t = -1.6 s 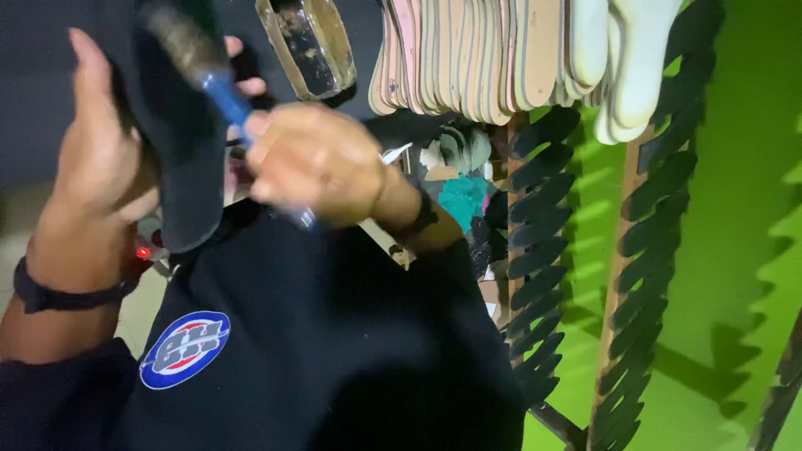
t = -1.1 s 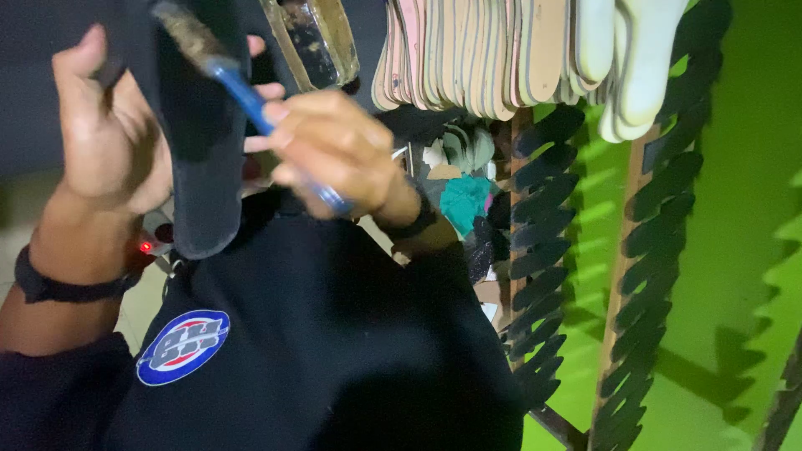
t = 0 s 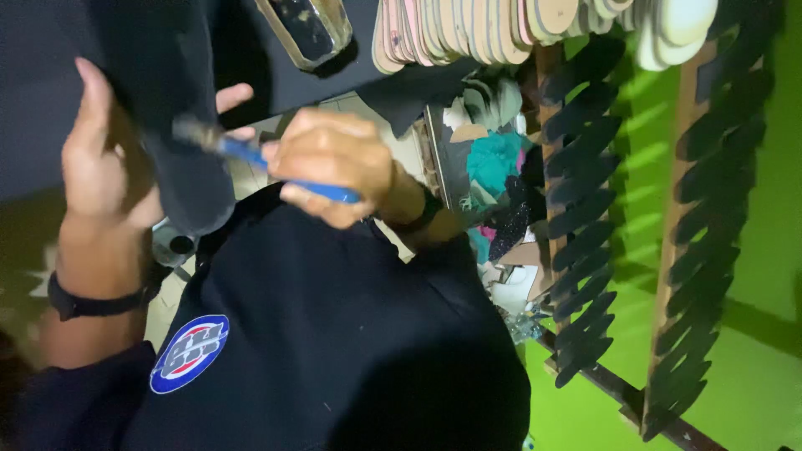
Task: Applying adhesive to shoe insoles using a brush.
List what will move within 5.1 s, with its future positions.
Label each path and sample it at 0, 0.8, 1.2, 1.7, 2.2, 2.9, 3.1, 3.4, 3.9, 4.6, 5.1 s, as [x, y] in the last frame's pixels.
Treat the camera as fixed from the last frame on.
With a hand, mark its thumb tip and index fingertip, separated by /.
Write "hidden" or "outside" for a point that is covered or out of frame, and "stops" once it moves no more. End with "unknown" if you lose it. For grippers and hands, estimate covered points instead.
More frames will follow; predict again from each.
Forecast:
blue-handled brush: [257, 154] [272, 76] [248, 158] [237, 164] [219, 172] [256, 115] [260, 201] [298, 103] [287, 146] [276, 142] [152, 130]
black insole: [163, 88] [177, 74] [159, 79] [163, 75] [165, 87] [196, 72] [194, 73] [200, 71] [193, 68] [156, 69] [83, 68]
left hand: [81, 72]/[188, 50] [96, 58]/[194, 34] [67, 60]/[162, 12] [39, 22]/outside [64, 54]/[150, 19] [120, 47]/[201, 35] [93, 26]/[195, 13] [121, 53]/[199, 32] [103, 31]/[187, 4] [56, 30]/outside outside/[44, 21]
right hand: [279, 194]/[278, 169] [292, 130]/[299, 98] [262, 195]/[266, 171] [267, 210]/[270, 186] [254, 231]/[248, 205] [282, 171]/[289, 142] [280, 238]/[282, 214] [320, 153]/[326, 126] [308, 184]/[310, 161] [298, 192]/[300, 165] [201, 194]/[191, 155]

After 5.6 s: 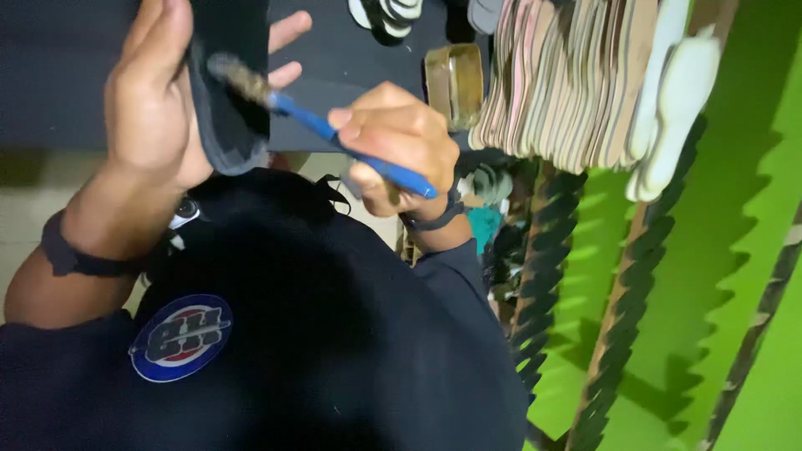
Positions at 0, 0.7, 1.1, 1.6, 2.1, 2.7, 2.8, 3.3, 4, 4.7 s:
blue-handled brush: [316, 124] [316, 182] [408, 181] [483, 149] [462, 112] [440, 133] [444, 125] hidden hidden hidden
black insole: [231, 48] [224, 56] [315, 89] [346, 117] [354, 124] [12, 207] outside outside hidden hidden
left hand: [163, 5]/outside outside [263, 43]/[332, 49] [295, 72]/[357, 65] [334, 136]/[355, 107] outside outside outside unknown
right hand: [336, 177]/[341, 147] [345, 218]/[359, 196] [449, 225]/[450, 202] [508, 174]/[515, 163] [472, 145]/[481, 136] [420, 148]/[431, 134] [420, 148]/[434, 131] [370, 134]/[375, 118] outside unknown

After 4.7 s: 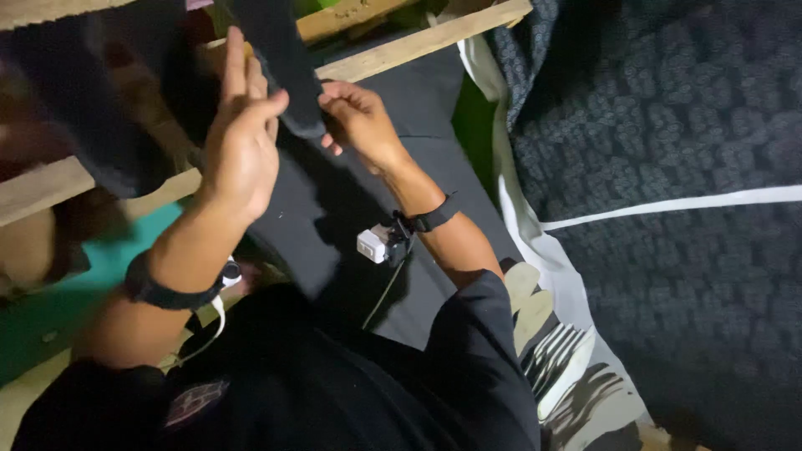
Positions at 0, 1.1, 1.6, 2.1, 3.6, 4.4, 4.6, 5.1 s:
gray insole: hidden hidden hidden hidden [594, 373] [551, 327] [499, 301] [508, 347]
left hand: [275, 106]/[236, 40] [300, 271]/[301, 262] unknown
right hand: [327, 95]/[313, 96] [455, 269]/[460, 260] [555, 416]/[559, 408] outside outside [539, 407]/[528, 397] [499, 382]/[501, 370] outside

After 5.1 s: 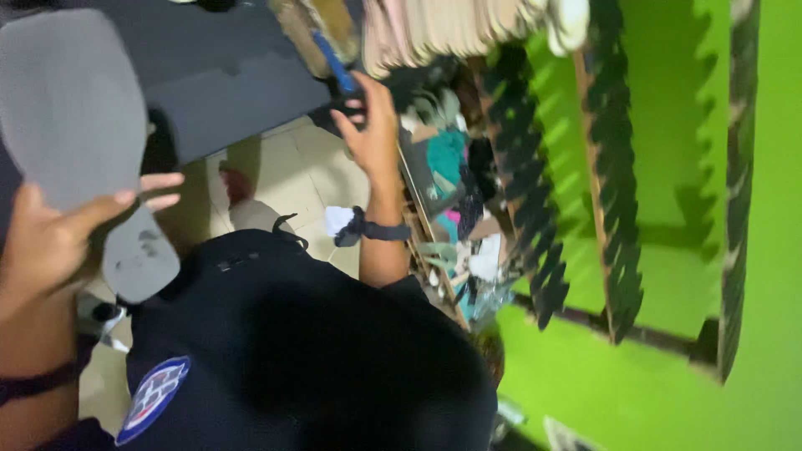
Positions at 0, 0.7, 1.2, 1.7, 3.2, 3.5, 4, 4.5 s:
blue-handled brush: [326, 50] [327, 55] [390, 61] [333, 124] [192, 205] [217, 182] [179, 203] [218, 127]
gray insole: [88, 150] [236, 112] [282, 99] [279, 74] [121, 161] [129, 180] [90, 178] [148, 168]
left hand: [132, 188]/[136, 138] [190, 95]/[246, 84] [252, 75]/[291, 72] [248, 52]/[281, 62] [14, 148]/[129, 106] [27, 159]/[137, 127] outside/[81, 117] [70, 142]/[160, 126]
right hand: [338, 113]/[360, 74] [332, 64]/[337, 40] [436, 65]/[430, 49] [364, 153]/[366, 129] [214, 260]/[204, 240] [237, 188]/[229, 173] [199, 233]/[196, 216] [233, 173]/[235, 146]

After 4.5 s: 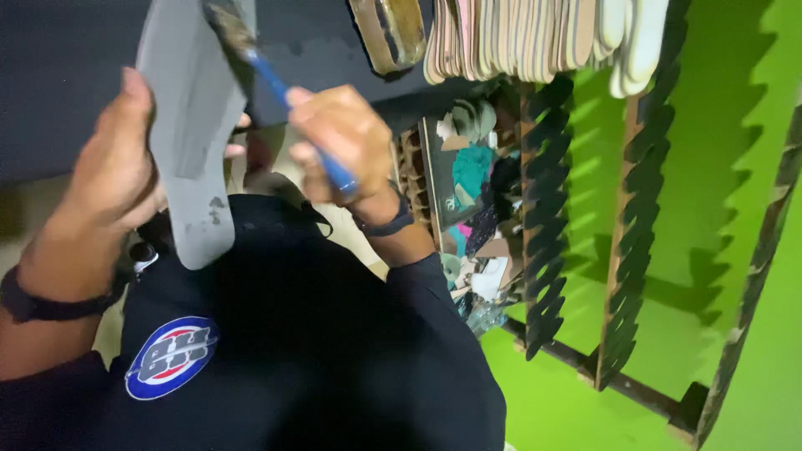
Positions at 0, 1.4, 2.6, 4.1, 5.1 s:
blue-handled brush: [282, 93] [220, 186] [331, 137] [365, 171] [338, 225]
gray insole: [194, 115] [143, 106] [227, 87] [310, 96] [264, 111]
left hand: [125, 69]/[216, 74] [33, 56]/[163, 55] [177, 76]/[230, 38] [276, 90]/[321, 81] [208, 101]/[276, 79]
right hand: [291, 146]/[302, 118] [245, 232]/[243, 202] [361, 176]/[357, 140] [353, 221]/[370, 201] [359, 249]/[352, 230]

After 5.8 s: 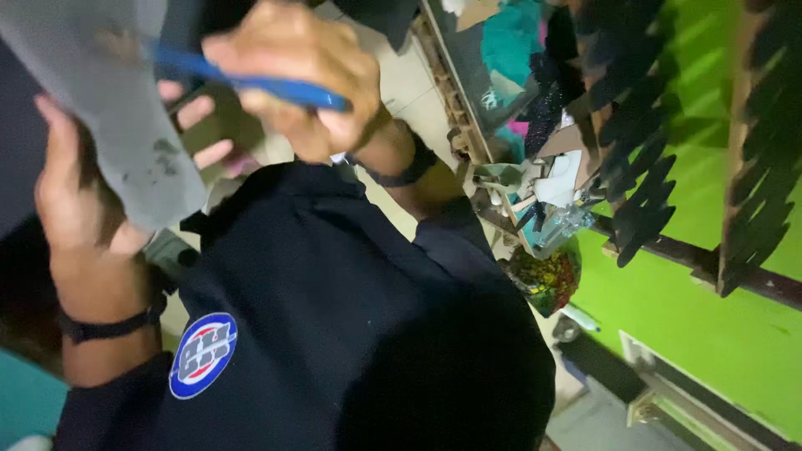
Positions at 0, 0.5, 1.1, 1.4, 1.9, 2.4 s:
blue-handled brush: [219, 70] [290, 60] outside [182, 9] [92, 176] [92, 176]
gray insole: [107, 81] [124, 41] [37, 107] outside outside outside
left hand: [45, 115]/[154, 100] [62, 86]/[127, 35] [17, 166]/[65, 100] outside outside outside
right hand: [255, 102]/[242, 65] [306, 101]/[299, 78] [253, 22]/[203, 22] [232, 57]/[214, 38] [71, 177]/[30, 163] outside

